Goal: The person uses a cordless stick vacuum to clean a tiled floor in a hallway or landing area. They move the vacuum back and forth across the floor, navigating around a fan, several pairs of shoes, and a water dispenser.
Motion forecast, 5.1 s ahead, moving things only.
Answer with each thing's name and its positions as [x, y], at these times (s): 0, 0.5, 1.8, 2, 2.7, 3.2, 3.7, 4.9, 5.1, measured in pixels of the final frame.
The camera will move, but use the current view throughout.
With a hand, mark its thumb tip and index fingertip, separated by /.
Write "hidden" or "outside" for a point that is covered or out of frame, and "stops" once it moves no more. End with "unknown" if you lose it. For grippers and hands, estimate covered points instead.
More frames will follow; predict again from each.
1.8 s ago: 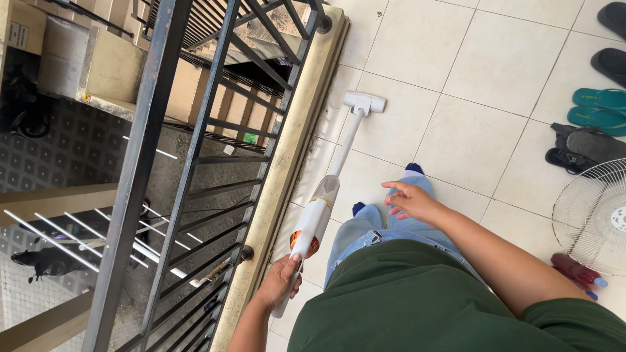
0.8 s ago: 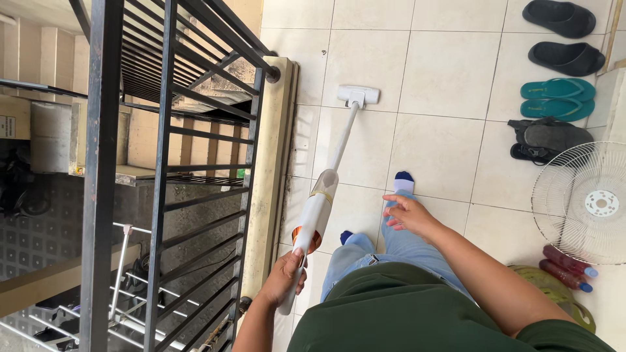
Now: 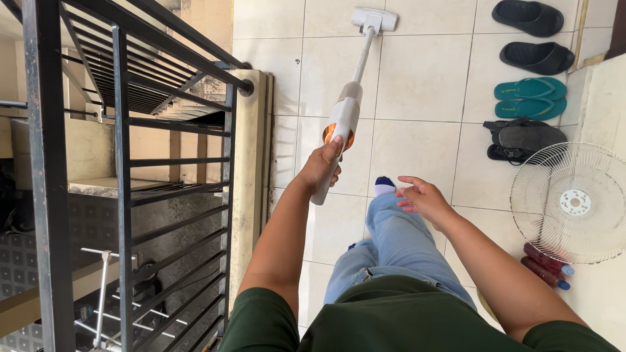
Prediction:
white cordless stick vacuum: [348, 103] [320, 284] [530, 102] [541, 75] [498, 323] [474, 279] outside [358, 317] [303, 301]
left hand: [341, 135]/[340, 161] [298, 334]/[302, 348] [508, 167]/[496, 172] [462, 197]/[460, 203] [398, 278]/[401, 280] [407, 299]/[409, 299] [419, 320]/[421, 318] [364, 334]/[369, 332] [324, 342]/[334, 336]
right hand: [404, 190]/[399, 180] [375, 281]/[371, 265] [531, 170]/[545, 142] [546, 140]/[562, 112] outside outside/[529, 333] outside outside/[412, 343] outside/[340, 316]

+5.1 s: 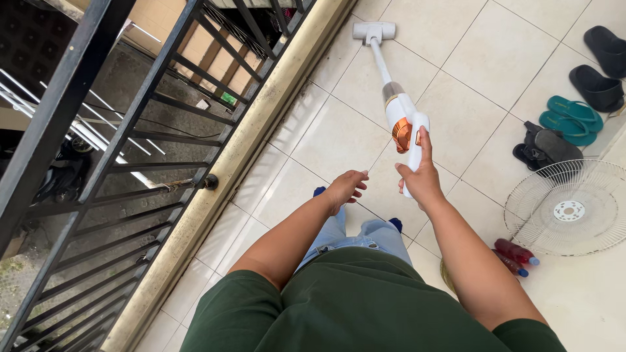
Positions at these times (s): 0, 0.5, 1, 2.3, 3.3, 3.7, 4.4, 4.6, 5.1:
white cordless stick vacuum: [396, 99] [340, 92] [302, 88] [340, 106] [437, 136] [411, 214] [428, 263] [441, 268] [555, 177]
left hand: [365, 172]/[368, 180] [339, 133]/[353, 149] [281, 126]/[284, 150] [299, 141]/[292, 169] [445, 190]/[424, 206] [384, 227]/[376, 235] [367, 216]/[365, 224] [374, 222]/[371, 229] [389, 230]/[386, 235]
right hand: [398, 170]/[425, 128] [322, 165]/[347, 127] [357, 162]/[358, 149] [410, 152]/[404, 146] [437, 195]/[423, 196] [418, 286]/[401, 284] [431, 341]/[417, 339] [443, 349]/[426, 345] [564, 226]/[539, 231]

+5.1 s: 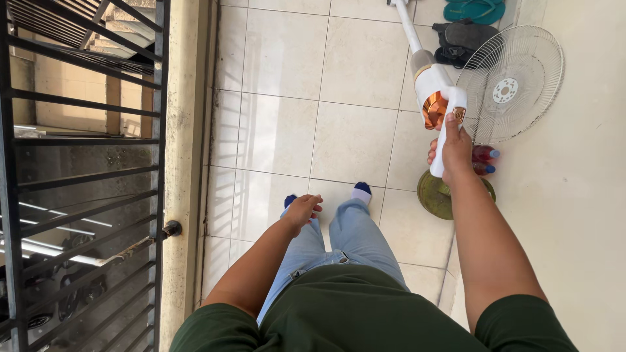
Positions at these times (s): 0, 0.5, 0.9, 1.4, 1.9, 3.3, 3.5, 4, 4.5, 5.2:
white cordless stick vacuum: [426, 70] [477, 196] [485, 190] [446, 207] [361, 115] [204, 279] [192, 269] [148, 167] [124, 239] [110, 276]
left hand: [321, 195]/[325, 200] [411, 177]/[407, 183] [422, 175]/[417, 182] [394, 176]/[393, 183] [370, 183]/[372, 188] [218, 313]/[242, 301] [205, 308]/[227, 293] [166, 192]/[191, 196] [128, 285]/[156, 275] [100, 324]/[117, 327]
right hand: [453, 114]/[441, 130] [526, 275]/[508, 284] [539, 263]/[516, 282] [515, 277]/[513, 292] [413, 152]/[420, 174] [242, 303]/[253, 307] [263, 256]/[267, 257] [264, 199]/[267, 203] [238, 189]/[241, 192] [245, 300]/[245, 294]

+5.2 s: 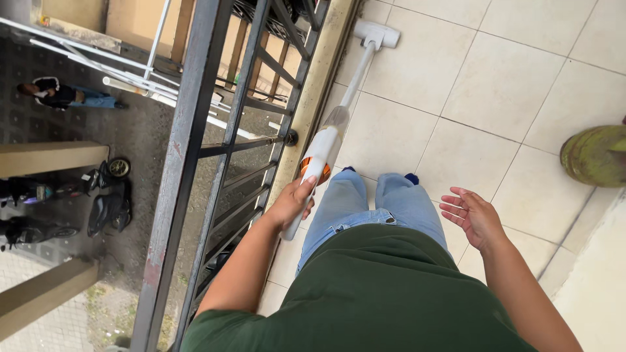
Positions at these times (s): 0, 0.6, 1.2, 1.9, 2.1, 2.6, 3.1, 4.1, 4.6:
white cordless stick vacuum: [332, 128] [406, 125] [474, 275] [573, 121] [553, 128] [493, 187] [594, 96] outside [620, 229]
left hand: [315, 176]/[317, 190] [400, 157]/[395, 175] [468, 328]/[459, 319] [394, 182]/[393, 188] [407, 163]/[404, 170] [423, 162]/[420, 169] [446, 174]/[441, 179] [546, 213]/[533, 215] [588, 194]/[574, 199]
right hand: [466, 191]/[452, 190] [415, 223]/[407, 216] [447, 351]/[485, 335] [535, 181]/[590, 161] [516, 203]/[565, 186] [474, 274]/[509, 260] [574, 182]/[621, 150] outside [614, 315]/outside

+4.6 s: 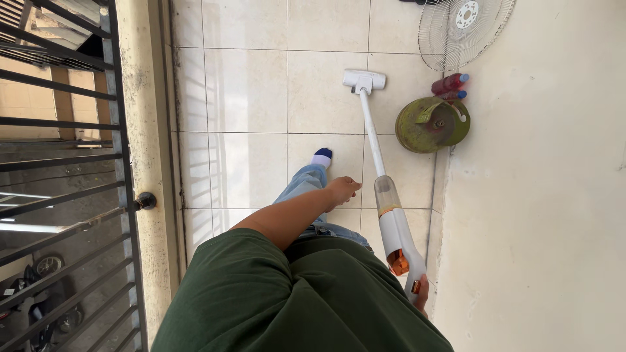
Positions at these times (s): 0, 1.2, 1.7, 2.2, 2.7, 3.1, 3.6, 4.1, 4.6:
white cordless stick vacuum: [389, 207] [420, 253] [378, 220] [328, 219] [226, 158] [246, 209] [212, 199] [274, 291] [308, 255]
left hand: [361, 185]/[358, 191] [394, 217]/[389, 222] [353, 225]/[350, 228] [315, 224]/[315, 227] [241, 206]/[244, 211] [250, 228]/[252, 191] [234, 239]/[237, 194] [291, 335]/[298, 289] [309, 300]/[322, 264]
right hand: [399, 287]/[426, 270] [451, 347]/[477, 318] [418, 301]/[433, 265] [376, 297]/[387, 262] [276, 229]/[282, 187] [293, 290]/[296, 255] [261, 273]/[258, 234] outside/[323, 350] [317, 341]/[340, 322]

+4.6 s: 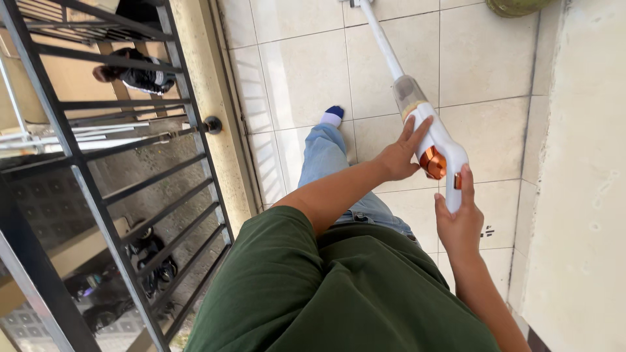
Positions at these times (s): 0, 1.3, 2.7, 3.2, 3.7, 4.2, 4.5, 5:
white cordless stick vacuum: [414, 106] [495, 30] [485, 177] [525, 169] [470, 123] [454, 94] [487, 125] [520, 177]
left hand: [414, 168]/[430, 118] [362, 128]/[364, 115] [447, 189]/[421, 196] [486, 189]/[450, 186] [453, 117]/[414, 121] [431, 77]/[399, 72] [475, 110]/[446, 101] [534, 169]/[520, 148]
right hand: [439, 198]/[470, 168] [467, 131]/[514, 98] [408, 242]/[420, 225] [406, 239]/[410, 231] [458, 127]/[441, 134] [442, 95]/[433, 115] [469, 127]/[455, 135] [502, 171]/[476, 176]

